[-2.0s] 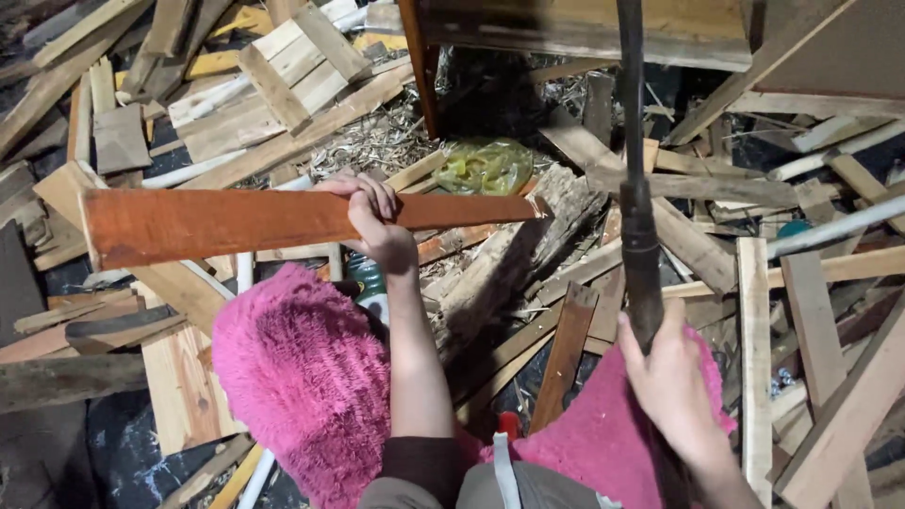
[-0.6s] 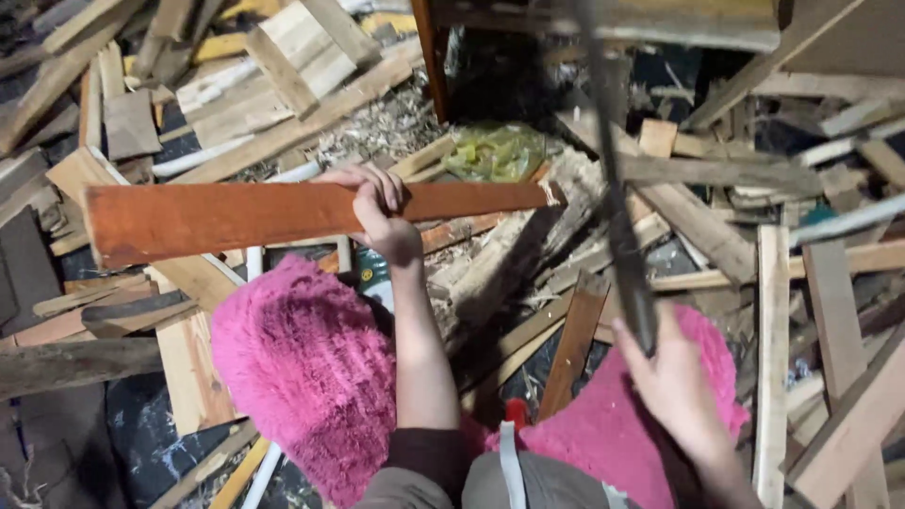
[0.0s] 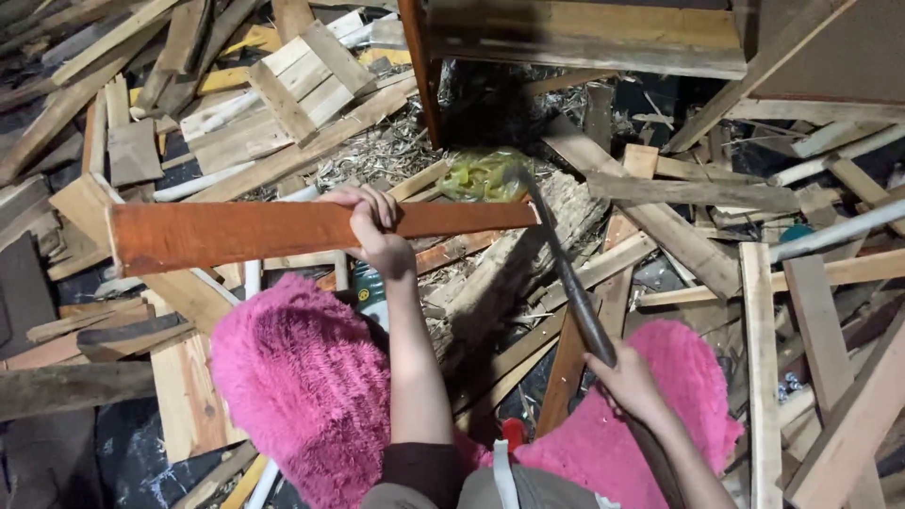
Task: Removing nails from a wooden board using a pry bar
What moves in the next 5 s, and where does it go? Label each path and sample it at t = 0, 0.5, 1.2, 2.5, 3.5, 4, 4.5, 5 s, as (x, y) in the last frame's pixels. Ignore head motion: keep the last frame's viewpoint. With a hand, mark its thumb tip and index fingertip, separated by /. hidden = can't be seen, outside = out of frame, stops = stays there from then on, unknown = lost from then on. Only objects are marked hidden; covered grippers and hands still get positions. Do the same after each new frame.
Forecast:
orange-brown wooden board: (318, 226) (317, 233) (326, 237) (326, 228) (323, 243) (320, 246) (326, 239) (338, 230)
long-handled hooked metal pry bar: (583, 308) (580, 296) (591, 289) (584, 304) (589, 316) (580, 313) (583, 304) (658, 279)
left hand: (368, 197)/(358, 196) (364, 198)/(379, 207) (373, 203)/(358, 199) (324, 267)/(376, 204) (321, 231)/(346, 216) (328, 234)/(356, 227) (356, 208)/(375, 216) (367, 197)/(380, 211)
right hand: (587, 357)/(593, 365) (585, 345)/(608, 333) (583, 335)/(602, 327) (590, 347)/(587, 362) (593, 383)/(601, 364) (586, 383)/(598, 359) (590, 363)/(598, 354) (640, 338)/(657, 335)

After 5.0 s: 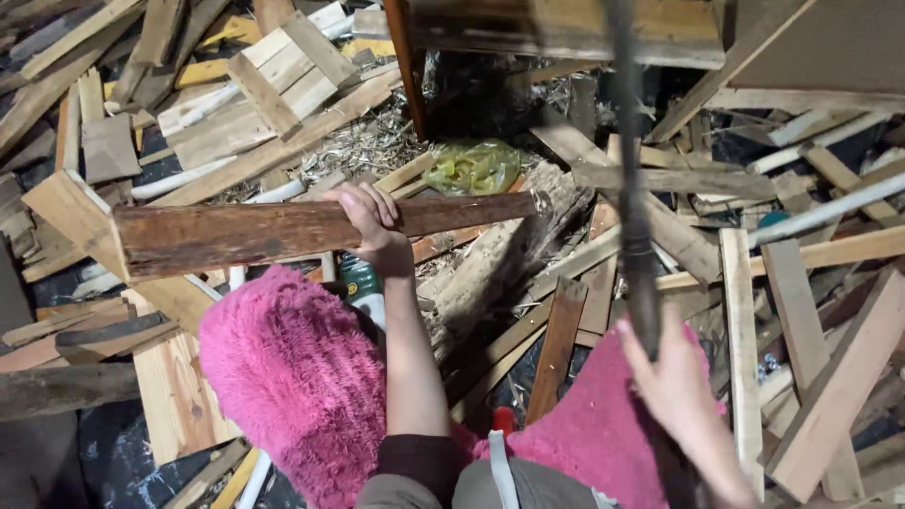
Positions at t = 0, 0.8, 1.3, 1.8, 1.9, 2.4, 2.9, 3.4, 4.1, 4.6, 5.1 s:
orange-brown wooden board: (322, 226) (315, 218) (326, 226) (330, 237) (324, 235) (331, 246) (332, 244) (328, 245) (302, 238) (340, 249) (338, 253)
long-handled hooked metal pry bar: (639, 269) (607, 258) (560, 294) (568, 296) (573, 287) (571, 286) (610, 268) (565, 294) (559, 305) (556, 313) (574, 314)
left hand: (351, 193)/(364, 206) (336, 184)/(358, 202) (353, 196)/(370, 212) (322, 253)/(360, 208) (304, 252)/(345, 215) (312, 265)/(355, 226) (321, 223)/(341, 225) (315, 222)/(274, 230) (305, 259)/(280, 192) (343, 234)/(392, 212) (326, 278)/(381, 220)
right hand: (624, 326)/(640, 323) (610, 328)/(619, 314) (567, 349)/(569, 345) (572, 349)/(574, 342) (578, 343)/(584, 319) (575, 340)/(582, 346) (607, 316)/(603, 306) (565, 342)/(568, 346) (568, 370)/(572, 349) (570, 378)/(576, 367) (583, 384)/(592, 376)

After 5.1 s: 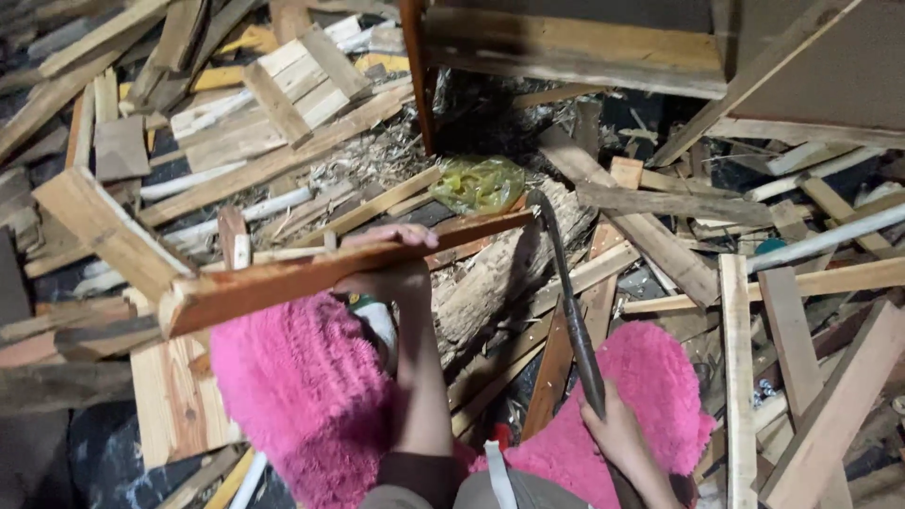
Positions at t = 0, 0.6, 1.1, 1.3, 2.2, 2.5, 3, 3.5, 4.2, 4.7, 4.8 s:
long-handled hooked metal pry bar: (578, 332) (661, 289) (575, 310) (584, 294) (644, 269) (572, 307) (650, 265) (570, 306) (568, 312) (635, 271) (569, 303)
left hand: (338, 287)/(396, 232) (321, 287)/(390, 237) (331, 276)/(389, 240) (327, 277)/(394, 242) (318, 278)/(374, 236) (317, 279)/(375, 240) (318, 280)/(377, 241) (315, 273)/(358, 232) (315, 277)/(374, 240) (327, 276)/(371, 235) (332, 272)/(370, 235)
right hand: (584, 405)/(593, 396) (646, 372)/(672, 345) (580, 371)/(579, 367) (585, 361)/(586, 347) (622, 328)/(630, 332) (583, 369)/(585, 369) (625, 335)/(635, 337) (571, 358)/(576, 366) (570, 362)/(577, 373) (613, 338)/(621, 314) (576, 365)/(577, 367)

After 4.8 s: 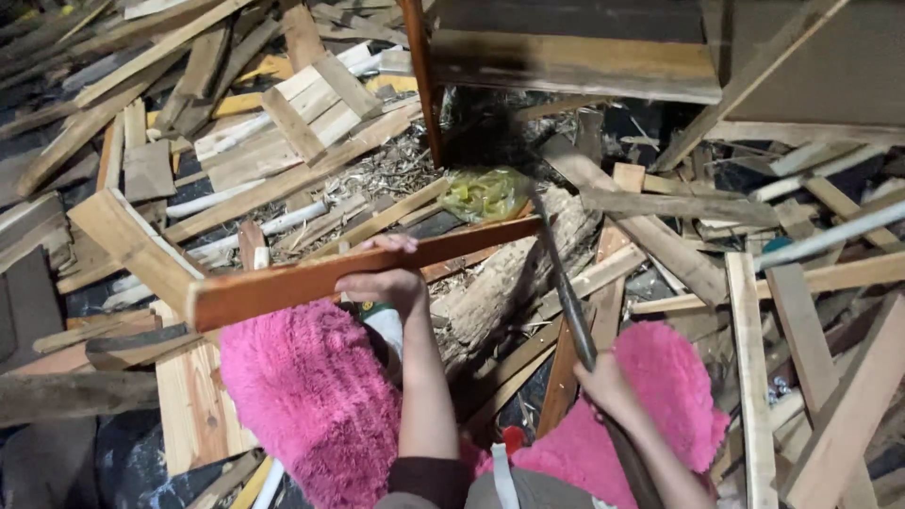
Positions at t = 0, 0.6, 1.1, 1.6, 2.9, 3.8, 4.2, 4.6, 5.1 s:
orange-brown wooden board: (362, 266) (365, 261) (365, 253) (360, 258) (357, 262) (352, 258) (352, 261) (376, 274) (350, 297)
long-handled hooked metal pry bar: (573, 311) (569, 317) (577, 324) (580, 332) (590, 309) (597, 302) (576, 318) (572, 326) (565, 337)
left hand: (342, 281)/(378, 246) (354, 289)/(385, 225) (370, 239)/(349, 204) (331, 243)/(342, 228) (329, 289)/(382, 241) (312, 272)/(356, 230) (341, 268)/(373, 231) (365, 300)/(410, 244) (327, 322)/(364, 273)
right hand: (581, 372)/(582, 375) (577, 373)/(576, 380) (576, 383)/(577, 382) (578, 391)/(580, 391) (583, 351)/(580, 339) (591, 329)/(593, 346) (580, 364)/(587, 368) (574, 369)/(575, 384) (566, 394)/(572, 400)

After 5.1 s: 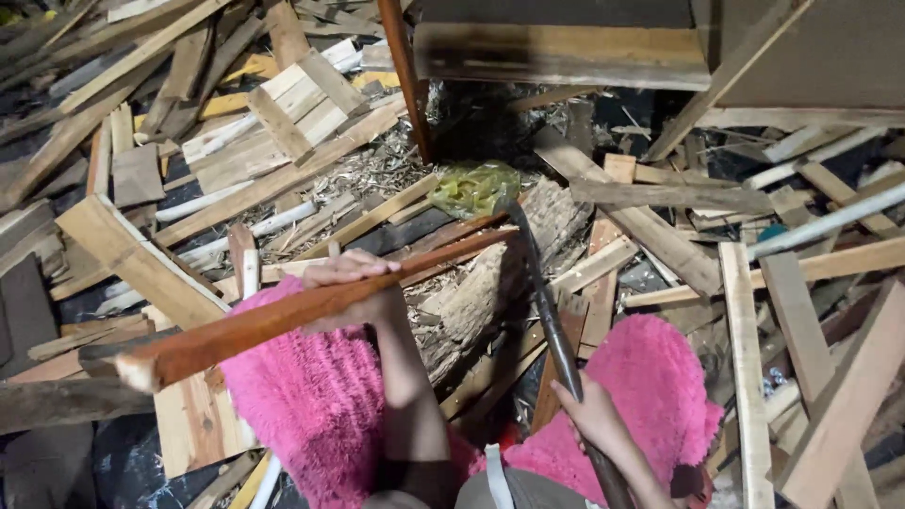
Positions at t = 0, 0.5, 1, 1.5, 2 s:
orange-brown wooden board: (332, 297) (317, 269) (296, 248) (298, 250) (305, 238)
long-handled hooked metal pry bar: (554, 328) (561, 331) (556, 314) (610, 289) (555, 324)
left hand: (310, 323)/(346, 272) (344, 219)/(328, 231) (325, 218)/(323, 228) (331, 226)/(315, 232) (340, 205)/(325, 196)
right hand: (558, 384)/(564, 390) (565, 386)/(571, 383) (566, 372)/(572, 370) (599, 350)/(606, 342) (559, 359)/(563, 363)

